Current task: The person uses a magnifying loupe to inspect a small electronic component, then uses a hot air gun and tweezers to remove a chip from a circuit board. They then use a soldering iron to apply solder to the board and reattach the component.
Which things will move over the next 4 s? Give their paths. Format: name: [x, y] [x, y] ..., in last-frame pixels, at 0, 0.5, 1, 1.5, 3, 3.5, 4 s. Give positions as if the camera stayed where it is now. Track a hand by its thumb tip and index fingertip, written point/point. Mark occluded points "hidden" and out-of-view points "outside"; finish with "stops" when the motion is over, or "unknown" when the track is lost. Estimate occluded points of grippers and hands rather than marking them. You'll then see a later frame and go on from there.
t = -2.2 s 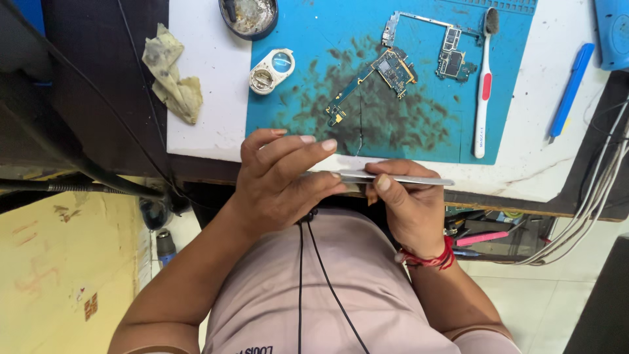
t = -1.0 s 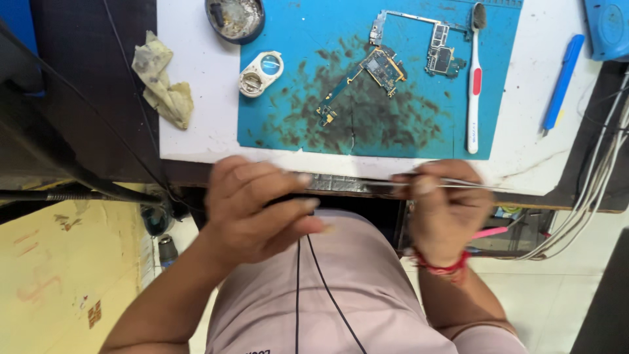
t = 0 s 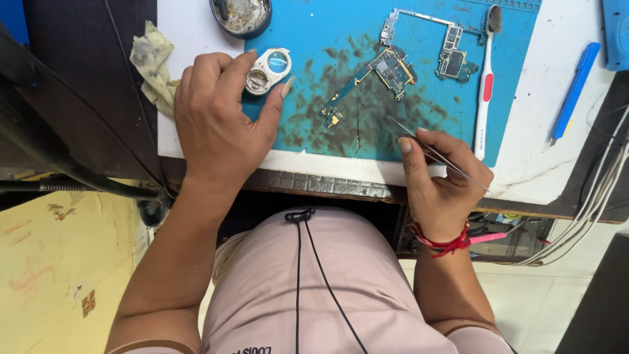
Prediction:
metal tweezers: [439, 156] [421, 167] [388, 164] [386, 164] [380, 164] stops
white magnifying loupe: [268, 71] [288, 91] [324, 122] [328, 119] [324, 123] stops
left hand: [282, 90]/[249, 59] [296, 111]/[276, 72] [331, 142]/[319, 109] [332, 140]/[319, 109] [330, 144]/[316, 116] stops
right hand: [407, 139]/[421, 131] [398, 151]/[406, 143] [365, 145]/[377, 138] [361, 146]/[372, 139] [357, 145]/[369, 140] stops

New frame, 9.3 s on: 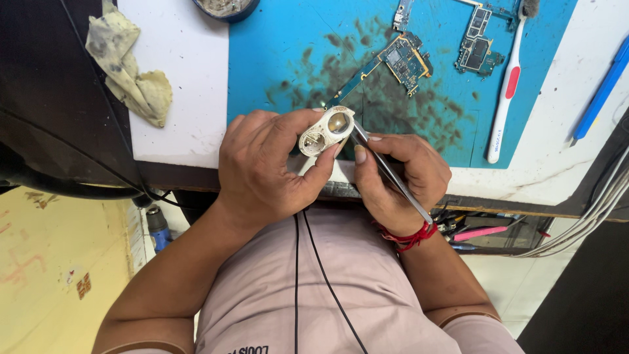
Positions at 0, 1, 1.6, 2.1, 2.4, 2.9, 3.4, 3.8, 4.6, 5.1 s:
metal tweezers: [386, 170] [387, 170] [388, 170] [389, 171] [390, 171] [391, 171] [401, 169] [412, 161] [301, 178] [234, 204]
white magnifying loupe: [326, 132] [324, 132] [322, 132] [329, 132] [332, 131] [331, 132] [309, 126] [279, 118] stops
black and yellow hot air gun: hidden hidden hidden hidden hidden hidden outside outside [309, 154] [252, 186]
left hand: [335, 145]/[321, 117] [334, 145]/[318, 117] [334, 144]/[318, 116] [336, 147]/[323, 119] [337, 146]/[323, 118] [337, 146]/[324, 118] [324, 131]/[301, 97] [135, 123]/[73, 113] [247, 213]/[221, 179] [230, 255]/[217, 191]
right hand: [362, 147]/[373, 143] [363, 147]/[376, 143] [363, 147]/[376, 145] [364, 148]/[378, 145] [365, 149]/[378, 145] [365, 148]/[380, 146] [382, 147]/[393, 142] [398, 144]/[411, 134] [290, 187]/[276, 196] [252, 234]/[231, 234]

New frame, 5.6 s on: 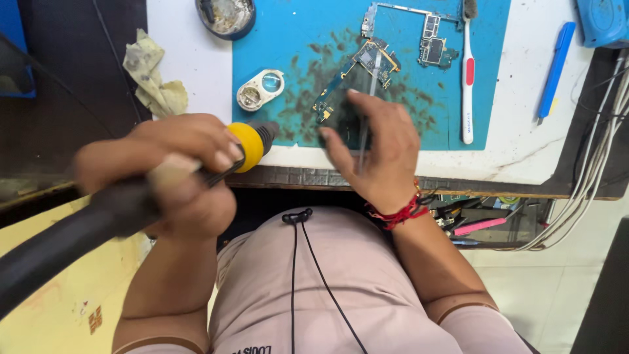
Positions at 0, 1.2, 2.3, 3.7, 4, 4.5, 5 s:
metal tweezers: [369, 110] [380, 157] [372, 161] stops
black and yellow hot air gun: [192, 169] [253, 69] [256, 73] stops
left hand: [189, 169]/[163, 155] [248, 9]/[253, 48] [256, 18]/[265, 56] [258, 22]/[266, 57] stops
right hand: [329, 131]/[354, 94] [362, 148]/[370, 131] [358, 149]/[366, 144] stops

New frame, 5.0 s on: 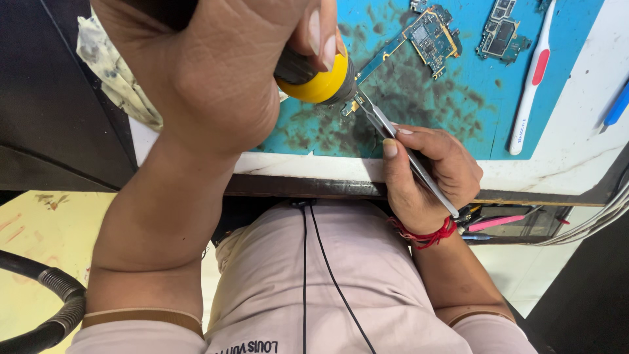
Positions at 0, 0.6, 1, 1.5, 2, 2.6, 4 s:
left hand: outside/[295, 33] outside/[296, 30] outside/[290, 28] outside/[290, 19] outside/[295, 21] outside/[291, 14] outside/[296, 20]

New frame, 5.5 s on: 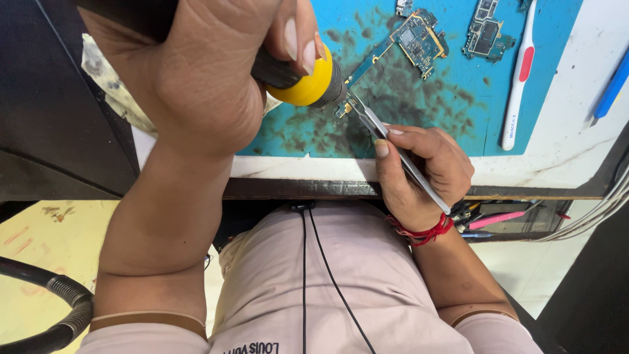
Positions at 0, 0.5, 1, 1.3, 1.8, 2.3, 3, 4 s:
black and yellow hot air gun: [267, 65] [268, 65] [267, 65] [267, 65] [268, 65] [267, 65] [159, 174] outside
left hand: outside/[269, 27] outside/[269, 30] outside/[268, 28] outside/[262, 30] outside/[263, 32] outside/[267, 32] outside/[121, 175] outside
right hand: [383, 139]/[397, 138] [383, 138]/[397, 137] [382, 139]/[395, 137] [382, 138]/[395, 137] [383, 137]/[396, 136] [384, 139]/[397, 138] [400, 138]/[410, 131] [394, 137]/[404, 130]

